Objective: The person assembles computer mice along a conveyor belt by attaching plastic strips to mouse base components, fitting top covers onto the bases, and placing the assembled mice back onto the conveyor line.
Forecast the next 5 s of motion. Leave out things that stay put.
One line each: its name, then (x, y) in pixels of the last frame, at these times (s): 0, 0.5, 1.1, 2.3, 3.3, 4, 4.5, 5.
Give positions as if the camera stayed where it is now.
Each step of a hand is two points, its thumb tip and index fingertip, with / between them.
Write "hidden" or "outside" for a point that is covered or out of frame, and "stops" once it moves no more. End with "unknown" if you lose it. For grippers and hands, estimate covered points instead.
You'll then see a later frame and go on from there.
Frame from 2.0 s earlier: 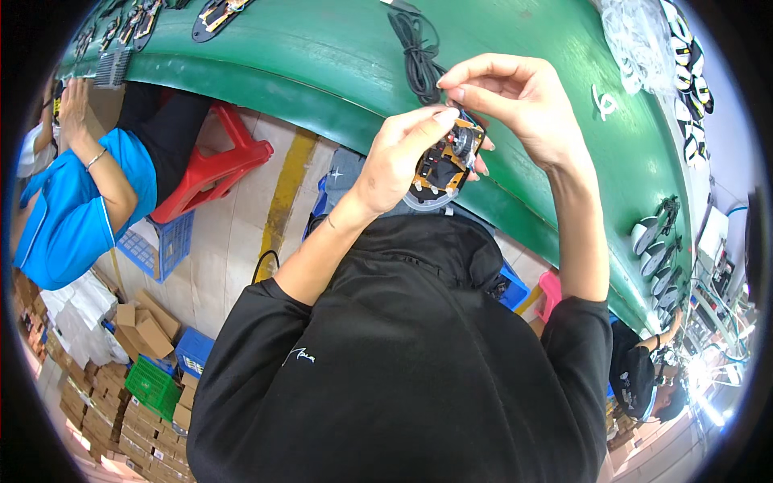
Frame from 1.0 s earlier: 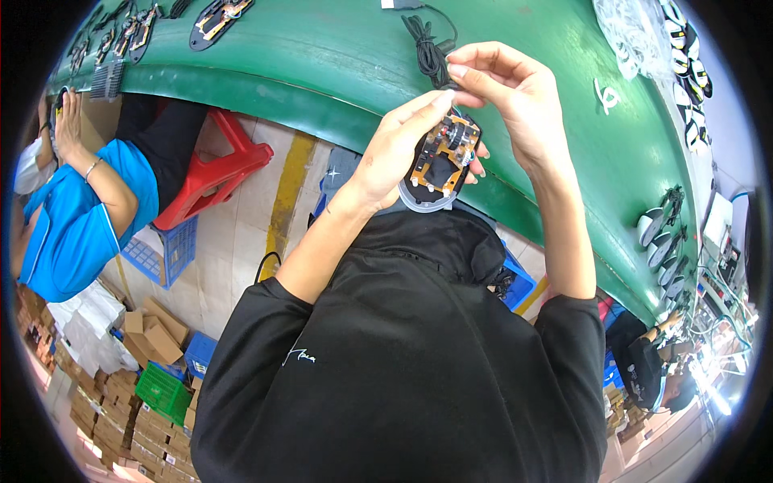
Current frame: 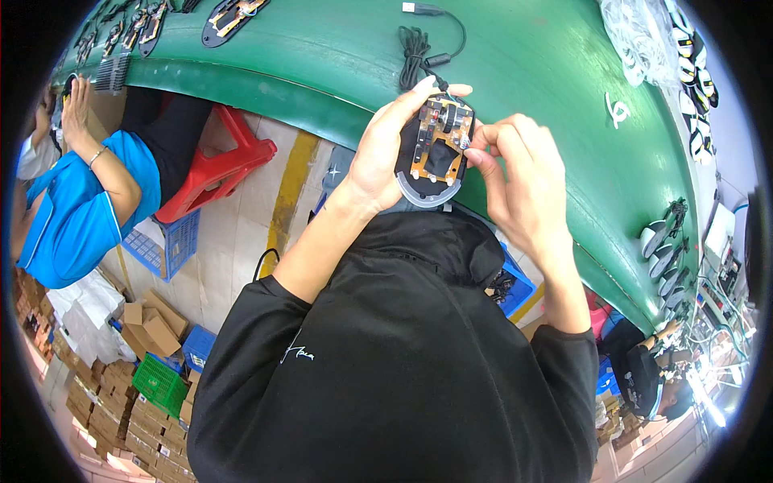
black mouse base with circuit board and cable: (436, 149) (431, 141) (428, 148) (438, 162) (440, 170) (441, 155) (433, 143) (428, 124)
curved translucent plastic strip: (611, 109) (611, 109) (449, 1) hidden hidden hidden (443, 3) (443, 3)
curved translucent plastic strip: (622, 110) (622, 110) outside hidden hidden hidden (505, 6) (505, 6)
left hand: (420, 82)/(469, 93) (432, 92)/(453, 81) (449, 116)/(454, 96) (425, 94)/(468, 111) (437, 108)/(470, 127) (410, 80)/(466, 112) (457, 121)/(459, 91) (451, 103)/(443, 72)
right hand: (474, 159)/(481, 143) (454, 148)/(462, 149) (465, 28)/outside (473, 116)/(469, 23) (495, 135)/(464, 56) (486, 127)/(497, 80) (457, 167)/(462, 152) (464, 151)/(469, 136)

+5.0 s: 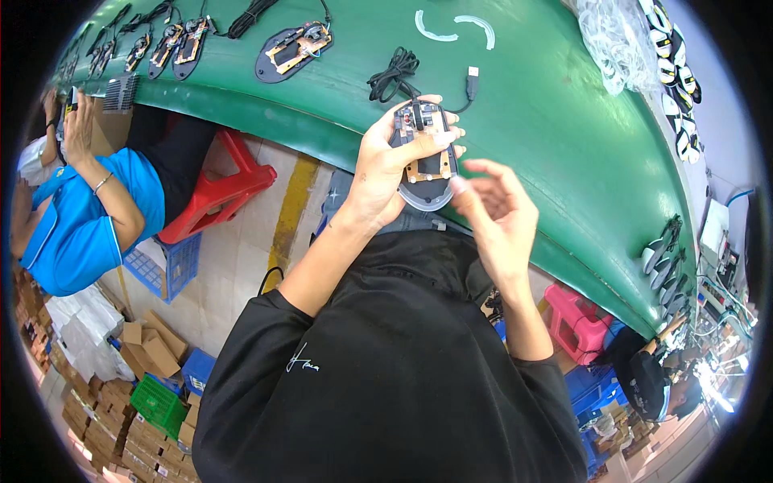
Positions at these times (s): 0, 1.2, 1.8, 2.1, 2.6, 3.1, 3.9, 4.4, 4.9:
black mouse base with circuit board and cable: (425, 157) (410, 122) (425, 129) (439, 139) (460, 152) (460, 154) (464, 136) (475, 160) (471, 157)
white and black mouse top cover: hidden outside (456, 112) (465, 117) (461, 140) (469, 139) (475, 123) (487, 153) (483, 150)
left hand: (447, 135)/(439, 103) (373, 75)/(425, 65) (406, 77)/(449, 64) (452, 98)/(458, 69) (445, 127)/(454, 97) (455, 111)/(480, 99) (475, 91)/(490, 88) (520, 197)/(495, 134) (517, 192)/(488, 137)
right hand: (460, 182)/(466, 166) (494, 5)/outside (439, 137)/(463, 89) (446, 141)/(470, 92) (455, 189)/(496, 138) (461, 185)/(490, 142) (474, 157)/(493, 127) (494, 184)/(502, 164) (490, 181)/(496, 165)

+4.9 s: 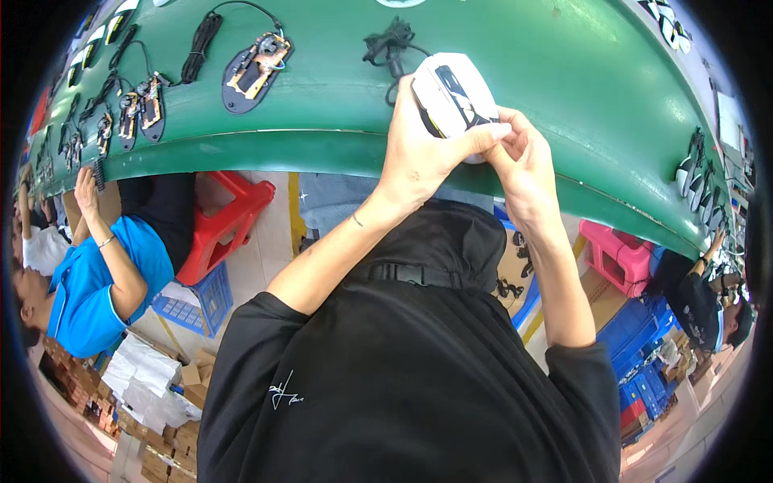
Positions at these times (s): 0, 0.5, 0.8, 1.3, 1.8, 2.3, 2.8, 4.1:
black mouse base with circuit board and cable: (444, 111) (454, 126) (457, 133) (450, 123) (437, 107) (438, 112) (451, 115) (616, 104)
white and black mouse top cover: (455, 99) (461, 117) (466, 123) (458, 110) (449, 94) (449, 101) (459, 105) (629, 93)
left hand: (505, 134)/(455, 83) (498, 154)/(458, 96) (496, 150)/(456, 101) (466, 99)/(454, 81) (493, 130)/(443, 71) (504, 135)/(442, 77) (461, 92)/(443, 73) (457, 151)/(480, 140)
right hand: (475, 131)/(479, 111) (474, 153)/(470, 129) (473, 153)/(475, 132) (470, 138)/(474, 112) (467, 130)/(474, 102) (478, 140)/(477, 112) (464, 146)/(482, 109) (654, 161)/(674, 136)

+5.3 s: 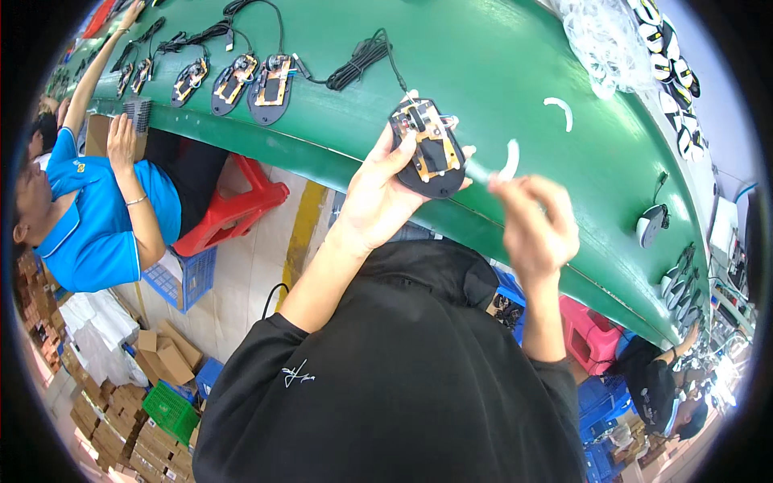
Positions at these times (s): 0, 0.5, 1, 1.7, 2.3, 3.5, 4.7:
black mouse base with circuit board and cable: (426, 147) (438, 140) (444, 140) (417, 184) (393, 187) (386, 155) (369, 150)
curved translucent plastic strip: (505, 169) (474, 190) (461, 194) (397, 233) (364, 235) (378, 202) (362, 198)
left hand: (424, 153)/(433, 109) (459, 189)/(393, 82) (456, 187)/(413, 89) (398, 131)/(448, 146) (370, 130)/(422, 147) (351, 118)/(399, 112) (340, 120)/(393, 97)
right hand: (505, 188)/(505, 178) (472, 196)/(487, 182) (475, 182)/(472, 181) (446, 104)/(451, 94) (419, 139)/(429, 129) (408, 163)/(418, 156) (506, 14)/outside

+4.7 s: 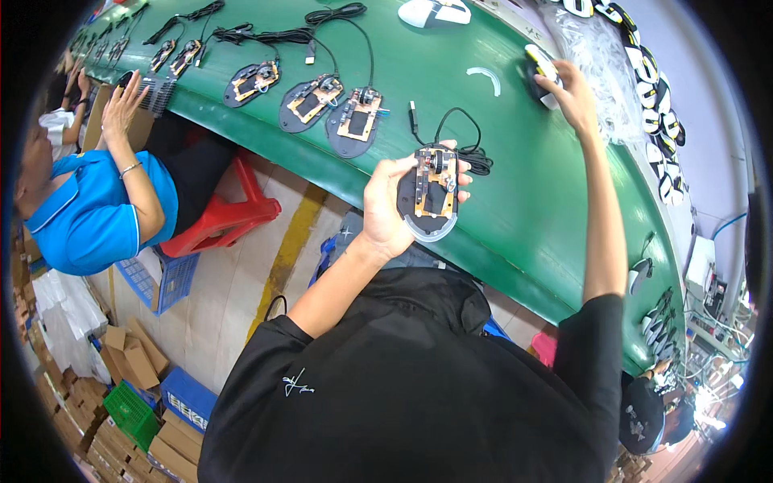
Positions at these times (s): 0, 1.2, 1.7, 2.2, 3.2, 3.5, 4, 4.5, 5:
black mouse base with circuit board and cable: (431, 191) (465, 217) (549, 237) (607, 254) stops
black mouse base with circuit board and cable: (354, 122) (354, 122) (372, 116) (420, 139) (422, 155) (407, 162) (400, 147) (396, 148) (394, 153)
white and black mouse top cover: (542, 75) (474, 208) (548, 232) (598, 251) stops
curved translucent plastic strip: (489, 75) (489, 75) (489, 75) (501, 128) (416, 203) (404, 215) (403, 199) (400, 200) (395, 207)
left hand: (411, 157)/(454, 145) (453, 174)/(472, 164) (378, 136)/(341, 106) (414, 138)/(423, 121) (399, 115)/(446, 117) (391, 119)/(440, 130) (422, 146)/(420, 120) (410, 146)/(411, 130) (411, 152)/(414, 136)
right hand: (545, 81)/(554, 62) (478, 249)/(508, 208) (590, 209)/(603, 204) (501, 122)/(501, 115) (445, 193)/(445, 192) (455, 162)/(459, 148) (432, 162)/(434, 158) (579, 110)/(582, 104) (525, 55)/(524, 37)

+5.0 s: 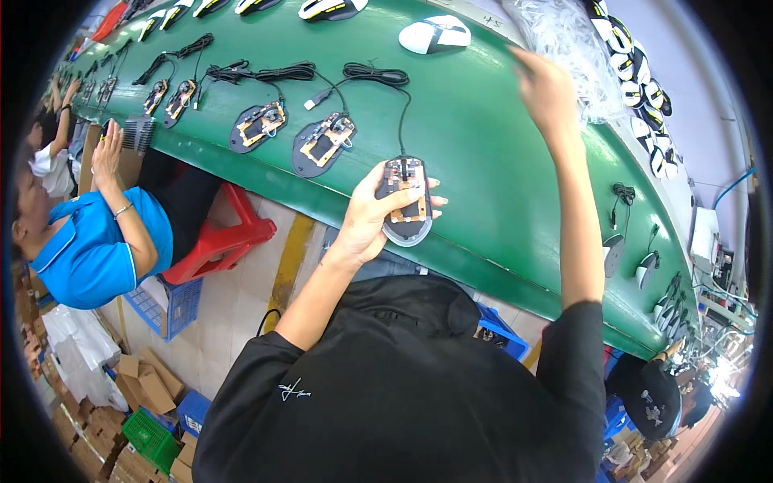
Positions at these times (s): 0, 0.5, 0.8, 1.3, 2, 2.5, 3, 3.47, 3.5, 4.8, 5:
black mouse base with circuit board and cable: (405, 199) (392, 188) (403, 194) (380, 194) (377, 204) (381, 210) (572, 234) (565, 236) stops
black mouse base with circuit board and cable: (322, 144) (322, 144) (322, 144) (322, 144) (322, 144) (322, 144) (335, 138) (355, 192) (351, 194) (351, 193) (346, 190)
white and black mouse top cover: (435, 35) (479, 127) (484, 137) (406, 180) (379, 198) (381, 221) (564, 228) (550, 243) stops
curved translucent plastic strip: (408, 242) (396, 232) (400, 235) hidden hidden hidden hidden hidden hidden hidden hidden
left hand: (417, 187)/(417, 168) (396, 179)/(403, 156) (402, 179)/(411, 163) (367, 155)/(403, 149) (381, 199)/(395, 166) (377, 208)/(387, 181) (349, 152)/(320, 112) (371, 189)/(379, 155) (364, 185)/(375, 156) (332, 151)/(365, 158) (327, 152)/(353, 156)
right hand: (513, 68)/(511, 50) (504, 131)/(476, 107) (513, 151)/(535, 138) (404, 204)/(415, 158) (388, 241)/(411, 189) (395, 248)/(413, 197) (566, 233)/(582, 223) (354, 135)/(352, 124) (355, 136)/(355, 127) (385, 195)/(391, 168) (378, 190)/(387, 180)

